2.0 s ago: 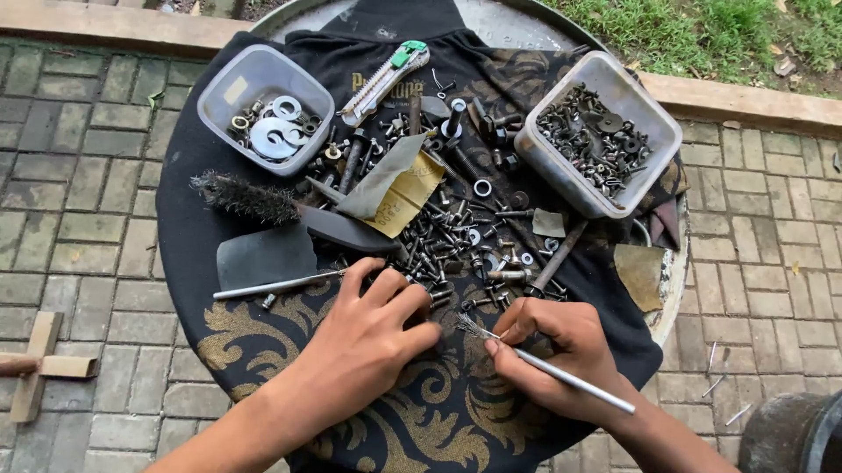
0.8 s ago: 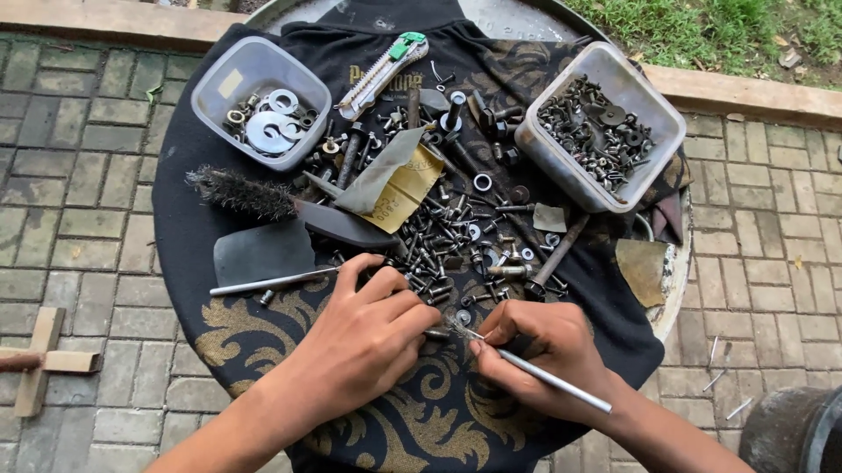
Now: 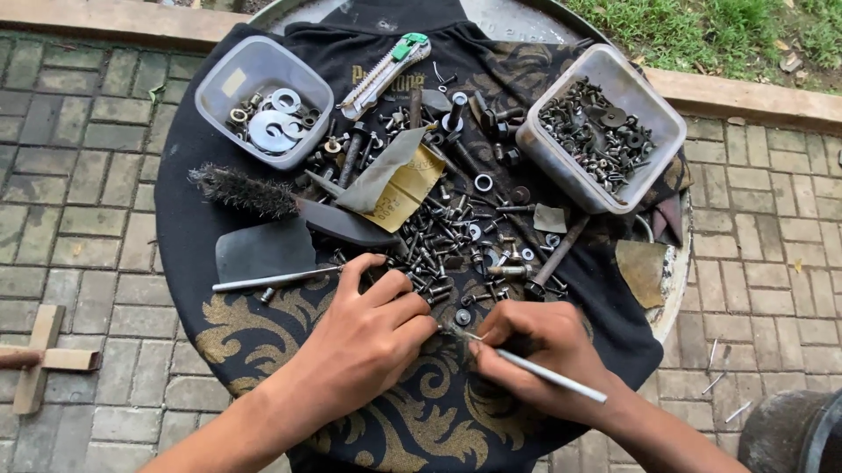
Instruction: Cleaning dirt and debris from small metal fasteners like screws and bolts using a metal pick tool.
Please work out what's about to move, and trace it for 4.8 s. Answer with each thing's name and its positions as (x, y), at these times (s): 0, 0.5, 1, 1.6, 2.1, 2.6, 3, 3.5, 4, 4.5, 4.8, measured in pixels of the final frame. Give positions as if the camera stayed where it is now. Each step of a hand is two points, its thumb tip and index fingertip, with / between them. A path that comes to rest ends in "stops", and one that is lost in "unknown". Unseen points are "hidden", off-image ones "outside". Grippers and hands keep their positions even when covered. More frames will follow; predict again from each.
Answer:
silver-handled wire pick brush: (529, 365) (531, 362) (528, 374) (559, 360) (566, 359) (547, 359) (525, 389) (527, 392) (533, 370) stops
left hand: (424, 322)/(415, 333) (423, 339)/(419, 331) (418, 335)/(428, 329) (425, 346)/(431, 332) (431, 336)/(432, 334) (434, 346)/(418, 340) (430, 338)/(413, 343) (436, 341)/(415, 343) (429, 325)/(412, 342) (423, 323)/(415, 341) (426, 329)/(417, 342)
right hand: (466, 347)/(495, 351) (472, 350)/(501, 353) (467, 368)/(508, 373) (491, 343)/(534, 351) (499, 339)/(539, 349) (481, 342)/(515, 349) (470, 359)/(500, 371) (475, 362)/(503, 378) (473, 351)/(511, 359) (472, 353)/(511, 363) (473, 357)/(512, 366)

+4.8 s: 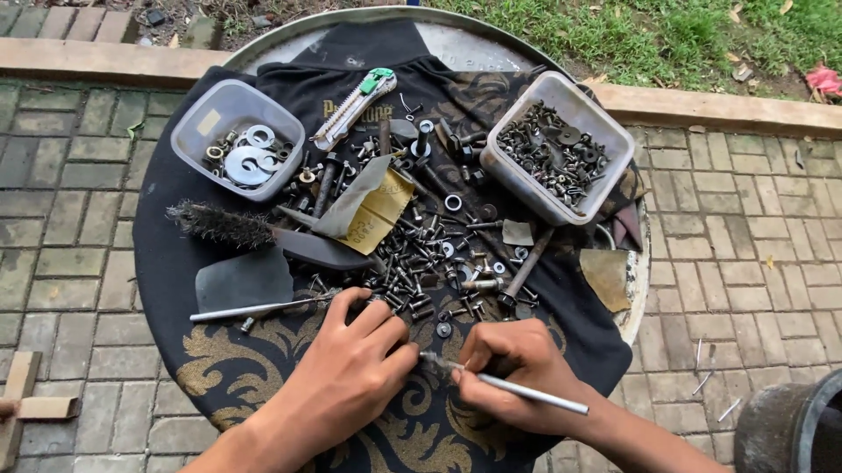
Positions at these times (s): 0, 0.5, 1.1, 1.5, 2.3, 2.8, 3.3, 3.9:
silver-handled wire pick brush: (507, 385) (504, 384) (507, 383) (504, 377) (511, 376) (504, 380) (507, 377) (518, 372)
right hand: (448, 371)/(486, 378) (448, 370)/(483, 377) (447, 366)/(479, 370) (446, 359)/(478, 366) (452, 360)/(484, 367) (446, 370)/(481, 382) (447, 366)/(479, 373) (459, 355)/(493, 363)

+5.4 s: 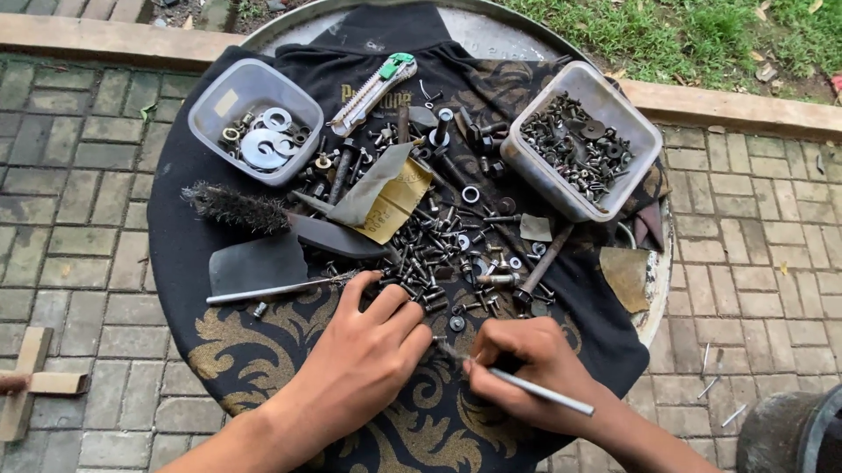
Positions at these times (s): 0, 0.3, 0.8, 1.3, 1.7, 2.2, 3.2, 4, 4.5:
silver-handled wire pick brush: (517, 381) (516, 378) (520, 392) (545, 372) (620, 332) (647, 275) (617, 302) (536, 381) (534, 392)
long steel bolt: hidden hidden hidden hidden hidden hidden (505, 230) (450, 342) (450, 342)
folded grey and yellow sandpaper: (383, 193) (383, 193) (383, 193) (383, 193) (383, 193) (394, 171) (386, 174) stops
left hand: (412, 330)/(405, 348) (414, 329)/(407, 347) (416, 330)/(407, 350) (420, 333)/(407, 346) (474, 199)/(459, 223) (501, 222)/(501, 205) (480, 231)/(477, 232) (425, 331)/(415, 353) (424, 333)/(414, 355)
right hand: (460, 366)/(492, 377) (459, 357)/(490, 364) (461, 366)/(493, 378) (482, 348)/(513, 356) (581, 281)/(570, 285) (628, 226)/(592, 255) (581, 255)/(573, 287) (489, 350)/(517, 363) (484, 360)/(515, 372)

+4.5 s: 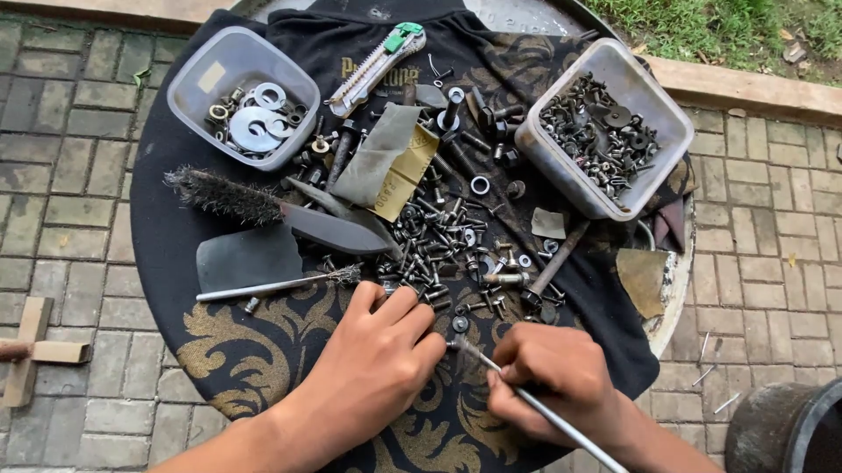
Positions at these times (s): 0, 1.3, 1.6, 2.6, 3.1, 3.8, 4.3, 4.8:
silver-handled wire pick brush: (539, 407) (536, 415) (536, 406) (517, 418) (516, 414) (513, 431) (516, 430) (545, 414)
left hand: (423, 335)/(412, 358) (436, 348)/(415, 354) (436, 349)/(414, 355) (437, 351)/(416, 358) (437, 350)/(416, 357) (438, 350)/(418, 356) (436, 360)/(422, 356) (440, 361)/(419, 363)
right hand: (487, 369)/(520, 384) (492, 385)/(512, 399) (476, 371)/(494, 374) (467, 377)/(500, 392) (473, 364)/(498, 385) (476, 382)/(511, 409) (473, 395)/(497, 404) (479, 374)/(498, 376)

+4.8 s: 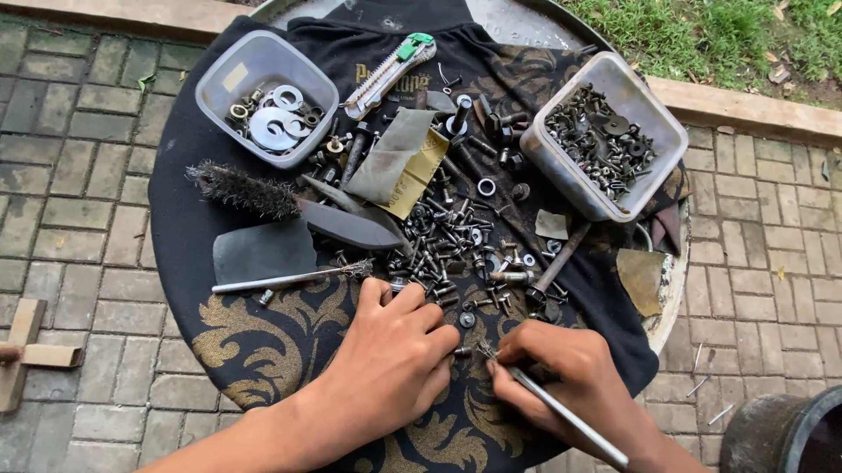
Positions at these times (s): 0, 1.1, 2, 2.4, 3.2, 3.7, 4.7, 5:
silver-handled wire pick brush: (553, 402) (541, 421) (515, 431) (516, 426) (556, 416) (551, 420) (549, 419) (564, 412)
right hand: (489, 365)/(507, 367) (484, 372)/(517, 386) (475, 399)/(501, 403) (477, 386)/(505, 401) (487, 364)/(521, 383) (486, 371)/(515, 387) (492, 379)/(516, 390) (489, 370)/(523, 384)

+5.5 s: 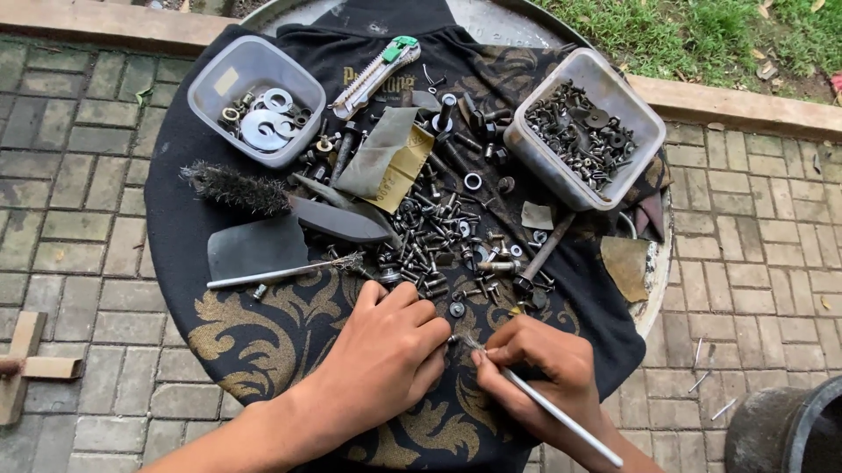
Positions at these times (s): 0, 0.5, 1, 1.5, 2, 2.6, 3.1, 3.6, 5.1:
silver-handled wire pick brush: (543, 402) (527, 393) (526, 404) (590, 347) (541, 153) (542, 172) (571, 167) (596, 184) (602, 218)
long steel bolt: (453, 339) (451, 331) (452, 331) (446, 330) (434, 333) stops
small round-headed screw: hidden hidden hidden hidden hidden hidden (464, 228) (476, 211) (483, 200)
folded grey and yellow sandpaper: (384, 159) (384, 159) (384, 159) (384, 159) (384, 159) (386, 144) (391, 111) stops
left hand: (445, 347)/(423, 349) (441, 333)/(424, 350) (437, 334)/(421, 345) (438, 337)/(417, 339) (447, 203)/(428, 221) (438, 239)/(443, 229) (459, 228)/(455, 219) (468, 208)/(471, 203) (478, 202)/(478, 189)
right hand: (470, 353)/(497, 370) (464, 348)/(486, 361) (465, 353)/(491, 367) (498, 291)/(522, 308) (482, 131)/(502, 143) (474, 138)/(486, 154) (486, 132)/(504, 155) (536, 159)/(520, 180) (521, 213)/(551, 213)

